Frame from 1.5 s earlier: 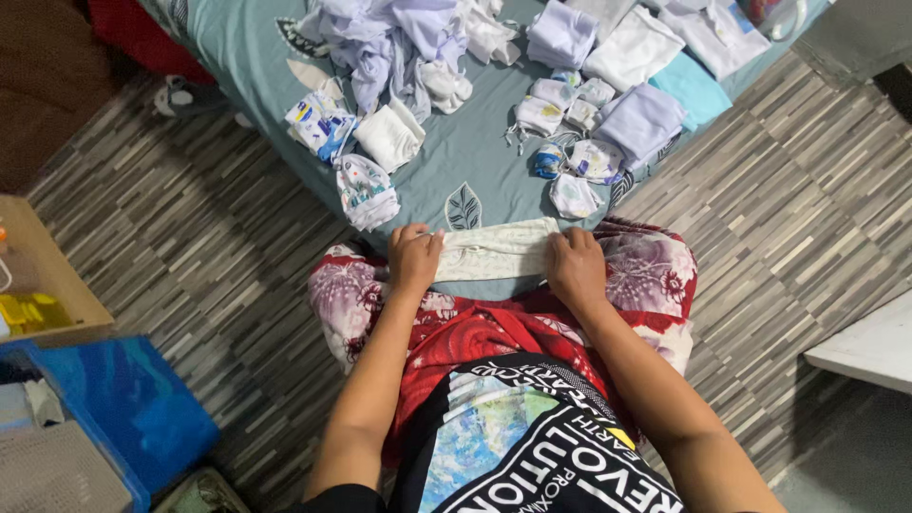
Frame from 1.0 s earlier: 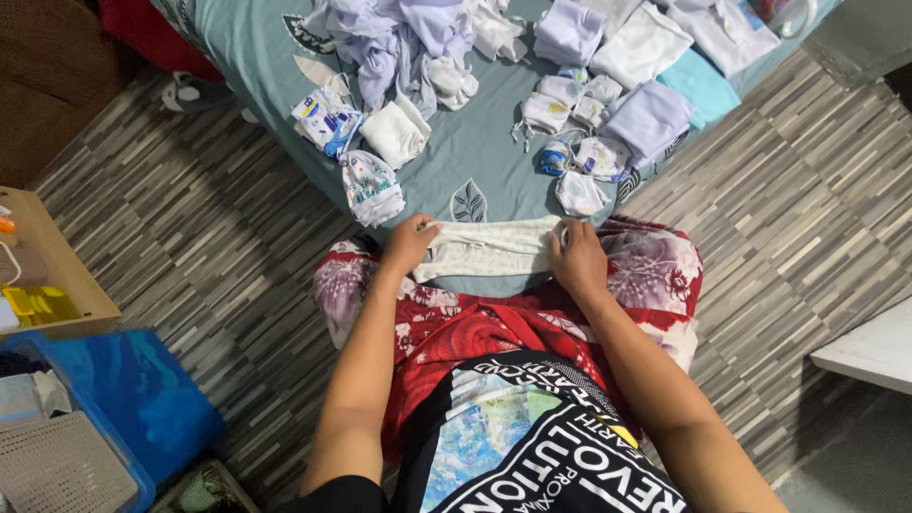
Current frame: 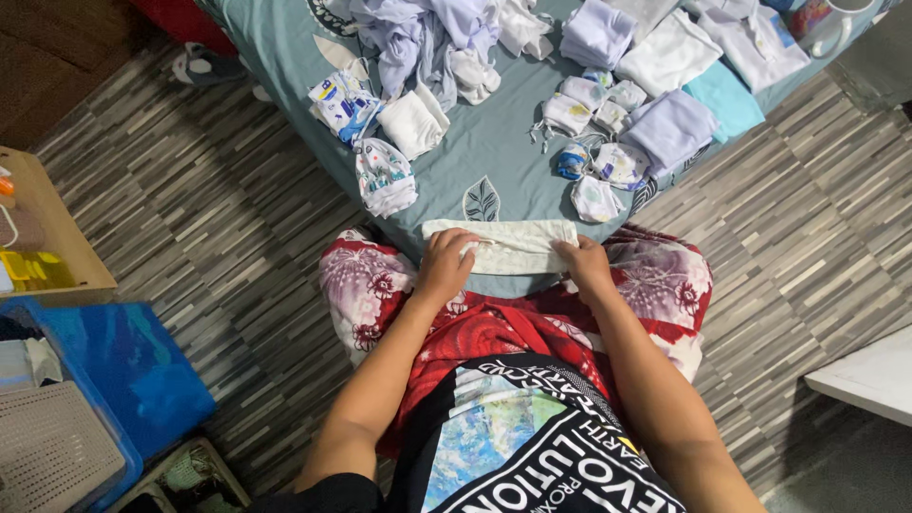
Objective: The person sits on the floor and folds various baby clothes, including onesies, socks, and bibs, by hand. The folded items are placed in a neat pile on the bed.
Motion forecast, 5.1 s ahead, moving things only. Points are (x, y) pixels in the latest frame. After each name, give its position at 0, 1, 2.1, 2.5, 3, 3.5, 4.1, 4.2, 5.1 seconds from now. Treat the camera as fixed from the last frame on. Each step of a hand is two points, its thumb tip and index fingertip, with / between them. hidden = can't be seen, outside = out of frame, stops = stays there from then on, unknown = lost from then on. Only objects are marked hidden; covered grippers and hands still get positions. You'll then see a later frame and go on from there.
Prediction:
cream patterned baby pants: (503, 247) (495, 247) (500, 244) (511, 246) (503, 261) (529, 226) (524, 232) (523, 232) (514, 234)
left hand: (473, 253)/(477, 239) (474, 248)/(466, 223) (510, 294)/(508, 244) (487, 256)/(493, 240) (490, 258)/(505, 253) (502, 248)/(500, 235) (506, 265)/(496, 243) (504, 266)/(496, 243) (492, 218)/(515, 215)
right hand: (557, 241)/(556, 241) (513, 253)/(517, 241) (523, 255)/(534, 225) (527, 241)/(531, 225) (512, 255)/(505, 251) (541, 236)/(547, 217) (532, 237)/(534, 248) (531, 240)/(537, 246) (537, 244)/(530, 240)

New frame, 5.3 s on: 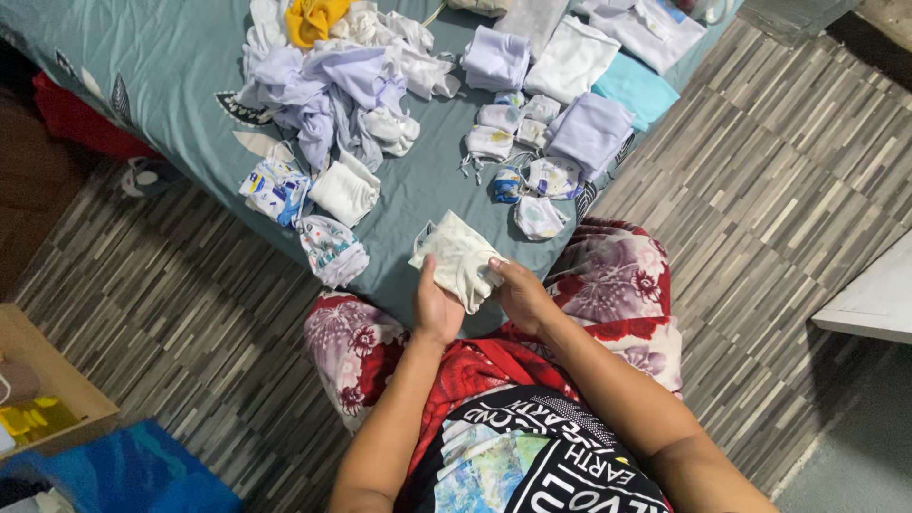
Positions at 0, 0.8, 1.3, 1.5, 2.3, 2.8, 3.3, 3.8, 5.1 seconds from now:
cream patterned baby pants: (459, 259) (506, 224) (564, 103) (555, 36) (518, 4) stops
pale blue baby garment: (355, 134) (355, 134) (355, 134) (355, 134) (355, 134) (355, 134) (363, 138) (390, 64) (462, 291)
left hand: (428, 257)/(457, 240) (456, 236)/(465, 228) (480, 246)/(480, 237) (481, 247)/(481, 237) (479, 251)/(478, 242) (486, 253)/(482, 240) (487, 254)/(483, 245) (483, 246)/(482, 239) (423, 287)/(437, 276)
right hand: (493, 260)/(477, 261) (520, 221)/(521, 209) (585, 115)/(590, 103) (571, 40)/(574, 30) (533, 51)/(532, 38) (402, 150)/(400, 133) (397, 138)/(395, 131) (467, 83)/(462, 59) (454, 298)/(453, 277)

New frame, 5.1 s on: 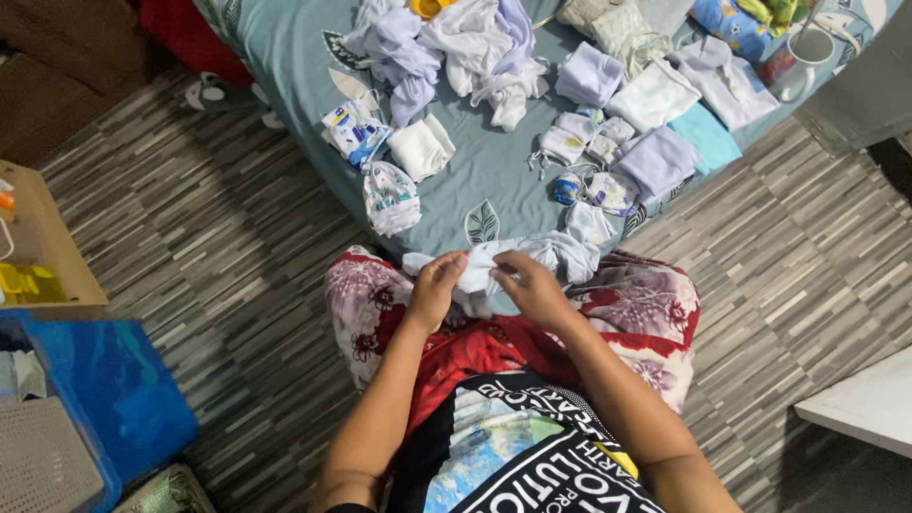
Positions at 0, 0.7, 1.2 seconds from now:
pale blue baby garment: (506, 268) (612, 220) (725, 209)
left hand: (464, 260)/(477, 256) (475, 267)/(476, 246) (487, 233)/(477, 199)
right hand: (491, 276)/(494, 259) (813, 159)/(816, 153) outside

